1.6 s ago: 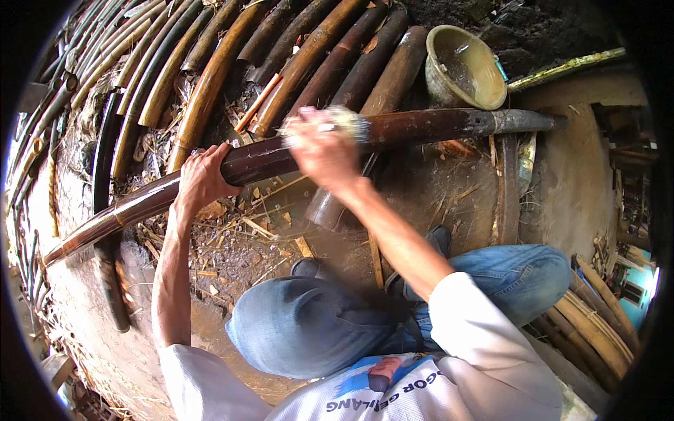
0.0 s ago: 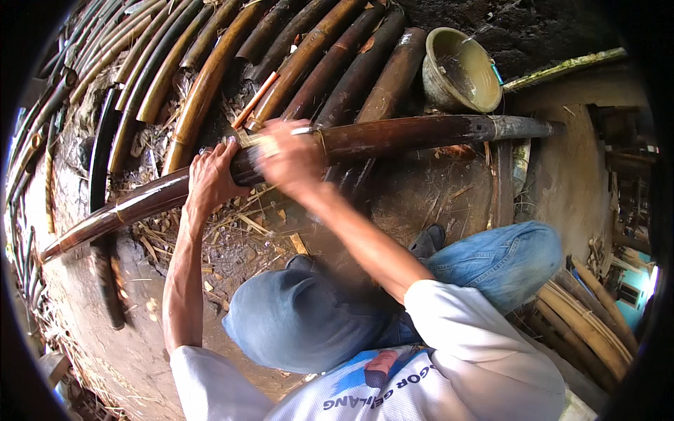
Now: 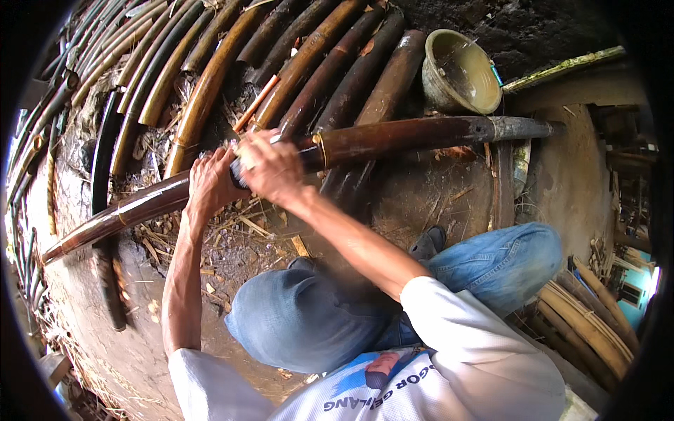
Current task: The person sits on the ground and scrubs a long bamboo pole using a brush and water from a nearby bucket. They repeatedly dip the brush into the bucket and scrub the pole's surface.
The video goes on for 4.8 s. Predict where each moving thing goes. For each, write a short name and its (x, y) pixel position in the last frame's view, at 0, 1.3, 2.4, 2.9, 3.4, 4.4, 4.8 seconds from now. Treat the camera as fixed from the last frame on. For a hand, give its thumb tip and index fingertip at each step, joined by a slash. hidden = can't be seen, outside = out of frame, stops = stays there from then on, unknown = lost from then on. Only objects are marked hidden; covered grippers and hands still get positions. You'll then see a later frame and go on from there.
long dark brown bamboo pole: (314, 151) (311, 145) (302, 140) (304, 136) (301, 136) (308, 129) (309, 128)
pale fibrous scrubbing brush: (253, 160) (444, 119) (351, 128) (369, 119) (379, 119) (422, 118) (390, 122)
left hand: (242, 196)/(233, 153) (244, 185)/(230, 142) (240, 181)/(235, 140) (239, 177)/(237, 137) (240, 176)/(240, 137) (243, 112)/(233, 120) (270, 158)/(258, 116)
right hand: (312, 137)/(316, 122) (430, 113)/(435, 106) (360, 121)/(366, 100) (375, 116)/(383, 97) (385, 117)/(399, 97) (411, 115)/(422, 98) (386, 117)/(393, 96)

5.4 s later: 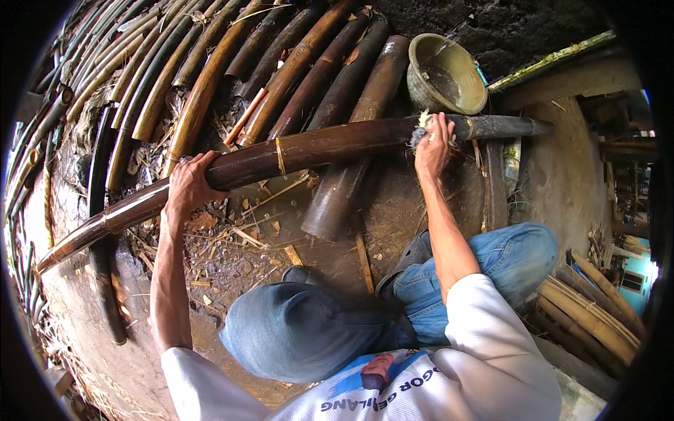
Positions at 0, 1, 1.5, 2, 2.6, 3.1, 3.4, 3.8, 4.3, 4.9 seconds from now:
long dark brown bamboo pole: (290, 154) (280, 169) (270, 171) (310, 147) (309, 158) (287, 179) (300, 164) (295, 169) (297, 163) (279, 167)
pale fibrous scrubbing brush: (422, 131) (442, 86) (364, 75) (432, 127) (425, 134) (406, 145) (249, 172) (350, 150) (353, 143) (308, 163)
left hand: (223, 196)/(218, 156) (207, 161)/(209, 166) (196, 144)/(205, 140) (295, 179)/(290, 132) (188, 217)/(177, 182) (185, 228)/(172, 191) (193, 200)/(187, 182) (201, 208)/(186, 191) (189, 206)/(177, 181) (200, 207)/(185, 162)
right hand: (414, 125)/(422, 109) (437, 87)/(441, 79) (363, 63)/(343, 61) (415, 123)/(417, 119) (417, 129)/(415, 120) (393, 134)/(395, 133) (240, 174)/(238, 165) (355, 134)/(355, 130) (359, 125)/(358, 123) (310, 153)/(311, 138)

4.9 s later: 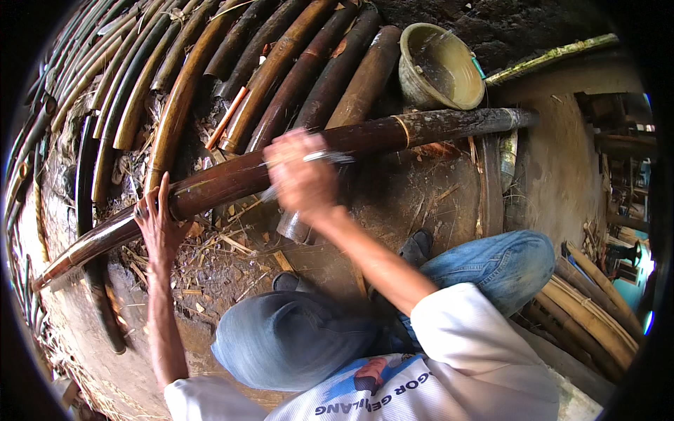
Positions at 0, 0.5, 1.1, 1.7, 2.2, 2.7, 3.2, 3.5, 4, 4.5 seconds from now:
long dark brown bamboo pole: (261, 171) (284, 158) (317, 140) (236, 178) (282, 155) (294, 150) (304, 147) (279, 159) (291, 159) (274, 160)
pale fibrous scrubbing brush: (290, 168) (315, 151) (268, 163) (254, 177) (225, 181) (248, 168) (251, 169) (414, 130) (433, 131) (409, 127)
left hand: (183, 218)/(164, 174) (174, 208)/(156, 184) (184, 206)/(162, 181) (174, 208)/(161, 185) (186, 206)/(169, 174) (177, 210)/(157, 180) (180, 208)/(161, 182) (175, 208)/(158, 187) stops
right hand: (291, 157)/(292, 141) (313, 134)/(316, 127) (262, 154)/(265, 147) (255, 166)/(252, 151) (217, 176)/(213, 161) (228, 173)/(226, 159) (244, 155)/(244, 140) (400, 115)/(404, 104) (424, 118)/(433, 107) (394, 111)/(395, 105)

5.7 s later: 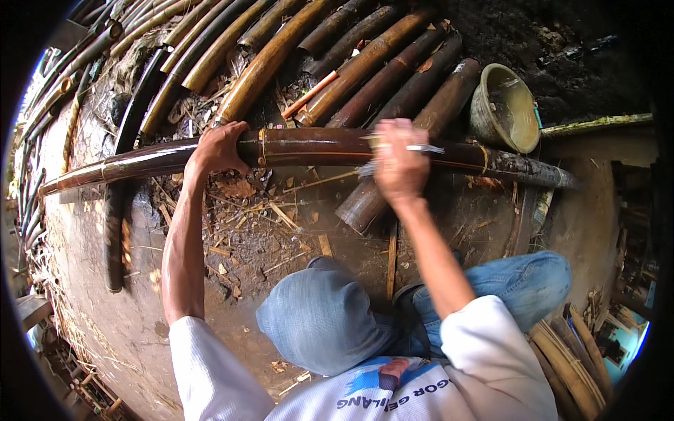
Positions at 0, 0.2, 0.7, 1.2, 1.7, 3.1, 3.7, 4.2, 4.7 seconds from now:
long dark brown bamboo pole: (321, 146) (327, 145) (392, 147) (365, 165) (348, 156) (350, 141) (342, 148) (330, 143) (348, 146)
pale fibrous scrubbing brush: (381, 156) (429, 152) (496, 165) (511, 118) (498, 114) (451, 155) (394, 152) (454, 152) (491, 163)
left hand: (245, 168)/(248, 129) (250, 167)/(254, 126) (242, 166)/(249, 128) (225, 184)/(229, 137) (236, 175)/(243, 136) (229, 153)/(230, 107) (258, 164)/(262, 121) (248, 147)/(250, 119) (265, 170)/(267, 124)
right hand: (387, 142)/(388, 126) (420, 137)/(424, 131) (498, 154)/(503, 146) (506, 107)/(507, 106) (492, 96)/(483, 92) (456, 138)/(455, 131) (403, 135)/(405, 130) (454, 134)/(453, 131) (482, 144)/(483, 141)

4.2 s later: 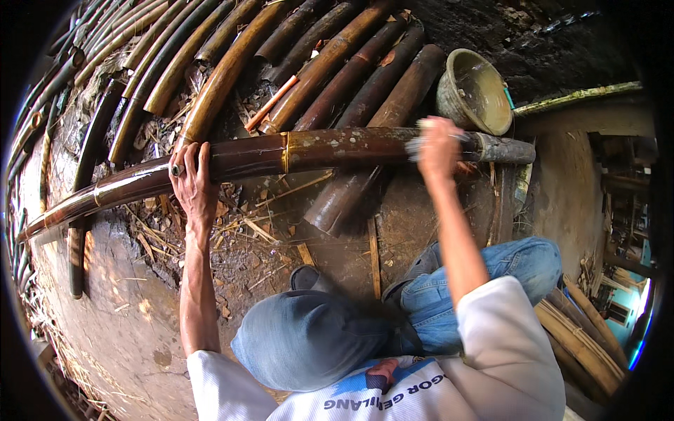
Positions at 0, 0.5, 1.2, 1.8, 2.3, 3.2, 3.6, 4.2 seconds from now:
long dark brown bamboo pole: (295, 152) (313, 152) (335, 142) (346, 137) (324, 145) (311, 160) (319, 156) (308, 164)
pale fibrous scrubbing brush: (423, 143) (464, 149) (291, 153) (298, 153) (273, 156) (416, 141) (449, 145) (460, 143)
left hand: (213, 167)/(210, 138) (233, 188)/(228, 141) (233, 173)/(224, 137) (237, 174)/(223, 133) (230, 174)/(225, 141) (228, 190)/(220, 157) (230, 200)/(224, 154) (213, 191)/(207, 172)
right hand: (421, 124)/(421, 122) (452, 131)/(453, 128) (319, 130)/(321, 112) (302, 134)/(303, 119) (277, 141)/(283, 131) (420, 129)/(417, 124) (443, 136)/(443, 124) (454, 124)/(454, 121)

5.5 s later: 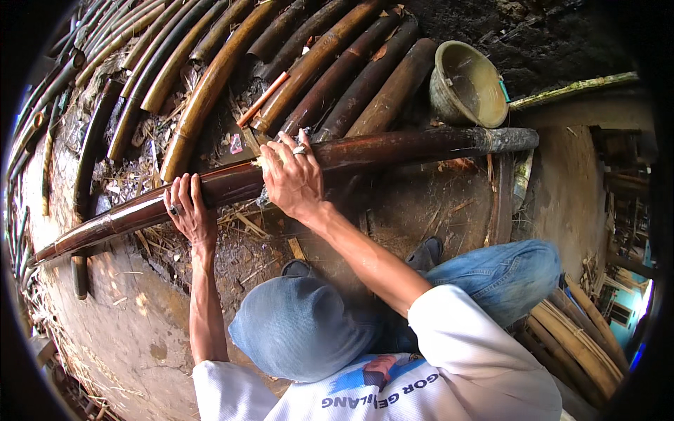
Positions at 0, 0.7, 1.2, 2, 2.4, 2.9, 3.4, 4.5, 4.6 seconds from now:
long dark brown bamboo pole: (321, 157) (296, 171) (300, 173) (334, 160) (296, 166) (298, 172) (293, 174) (284, 172) (309, 161)
pale fibrous scrubbing brush: (274, 168) (398, 142) (387, 145) (283, 175) (366, 146) (376, 144) (376, 142) (300, 166) (254, 167)
left hand: (199, 197)/(193, 172) (204, 198)/(195, 184) (207, 199)/(198, 189) (211, 207)/(198, 179) (202, 192)/(186, 179) (206, 199)/(191, 187) (206, 196)/(187, 190) (203, 201)/(184, 189) (203, 197)/(187, 181)
right hand: (281, 158)/(282, 147) (390, 126)/(391, 126) (376, 127)/(371, 128) (282, 165)/(283, 154) (374, 125)/(375, 119) (382, 127)/(383, 120) (383, 126)/(384, 127) (306, 148)/(310, 145) (255, 155)/(257, 153)

